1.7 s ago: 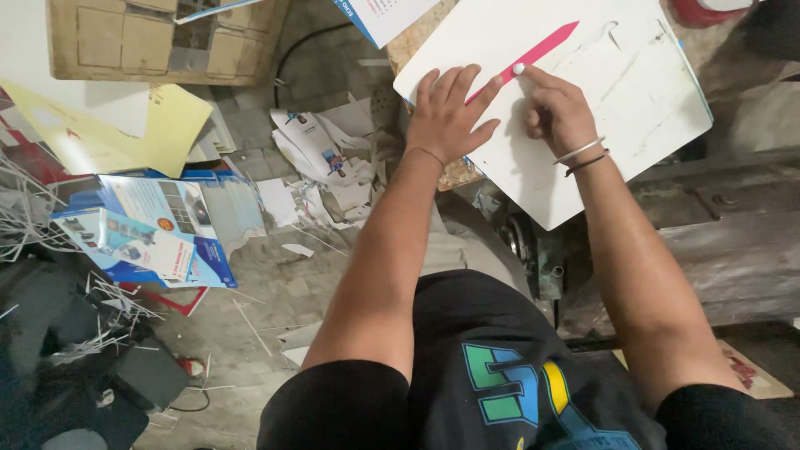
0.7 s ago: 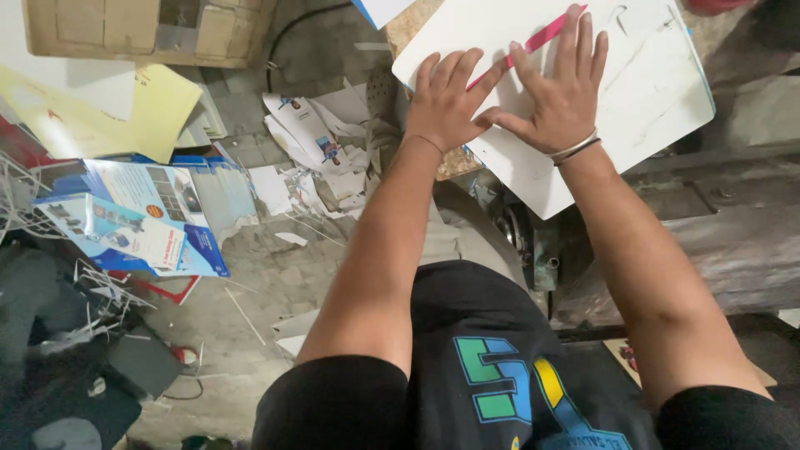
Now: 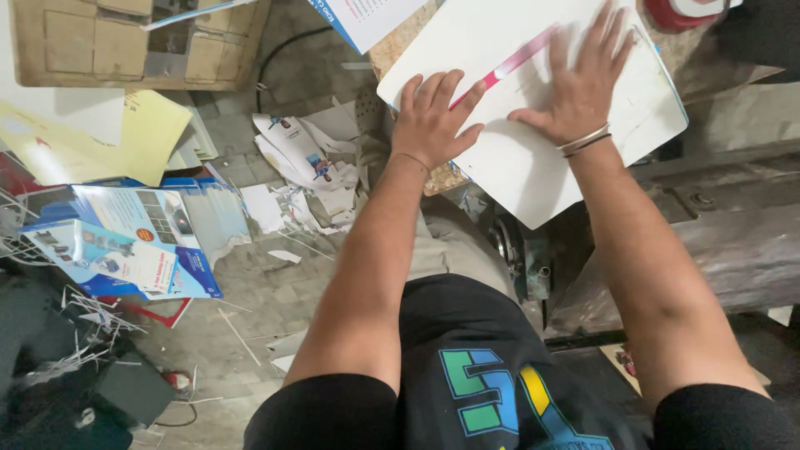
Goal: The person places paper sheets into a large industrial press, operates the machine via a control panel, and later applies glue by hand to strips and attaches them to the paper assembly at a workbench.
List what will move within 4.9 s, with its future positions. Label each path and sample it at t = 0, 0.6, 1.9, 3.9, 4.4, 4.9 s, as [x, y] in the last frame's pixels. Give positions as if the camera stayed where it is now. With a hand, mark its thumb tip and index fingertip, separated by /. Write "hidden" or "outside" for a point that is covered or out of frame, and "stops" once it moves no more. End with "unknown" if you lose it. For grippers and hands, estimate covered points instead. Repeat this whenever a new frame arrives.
pink pointed paper strip: [502, 70] [502, 70] outside hidden hidden hidden
left hand: [479, 126]/[485, 84] [477, 126]/[482, 84] [462, 131]/[439, 61] unknown
right hand: [512, 105]/[569, 22] [474, 136]/[498, 68] outside unknown

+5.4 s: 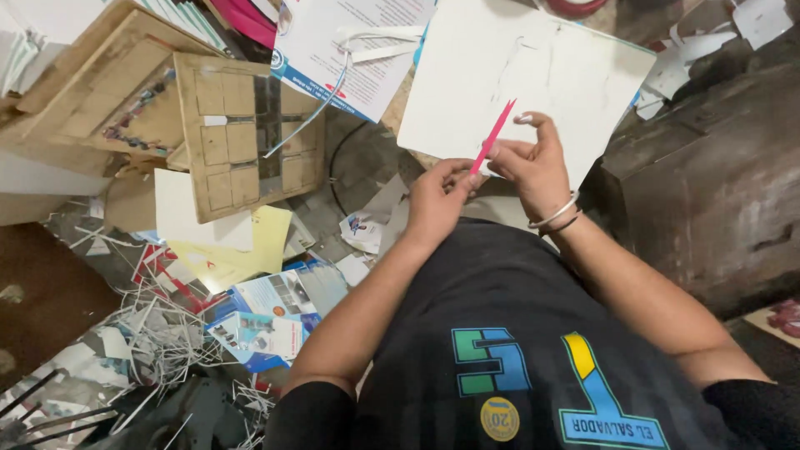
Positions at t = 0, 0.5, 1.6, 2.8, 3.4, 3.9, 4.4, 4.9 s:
pink pointed paper strip: [492, 139] [491, 162] [513, 105] stops
left hand: [476, 175]/[477, 165] [456, 187]/[457, 176] [504, 114]/[504, 110] [497, 162]/[494, 122] [495, 164]/[492, 126] [494, 161]/[492, 123] [496, 162]/[495, 122] [497, 165]/[498, 127]
right hand: [500, 146]/[522, 119] [473, 175]/[496, 155] [520, 106]/[542, 104] [545, 55]/[561, 38] unknown

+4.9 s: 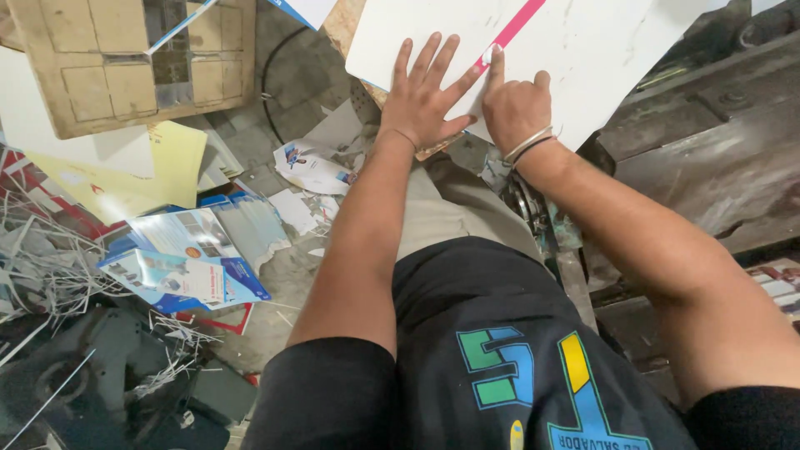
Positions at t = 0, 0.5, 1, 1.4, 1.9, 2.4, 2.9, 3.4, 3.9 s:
left hand: [470, 121]/[483, 67] [469, 115]/[480, 59] [470, 117]/[479, 64] [469, 119]/[477, 68] [468, 117]/[477, 65] [471, 119]/[478, 64] [468, 120]/[456, 43] [463, 107]/[438, 38] [440, 88]/[433, 36]
right hand: [500, 104]/[503, 49] [471, 115]/[488, 43] [486, 103]/[499, 27] [501, 80]/[521, 1] [526, 51]/outside [474, 111]/[494, 34] [464, 140]/[465, 65] [451, 156]/[476, 81] [494, 106]/[496, 65]

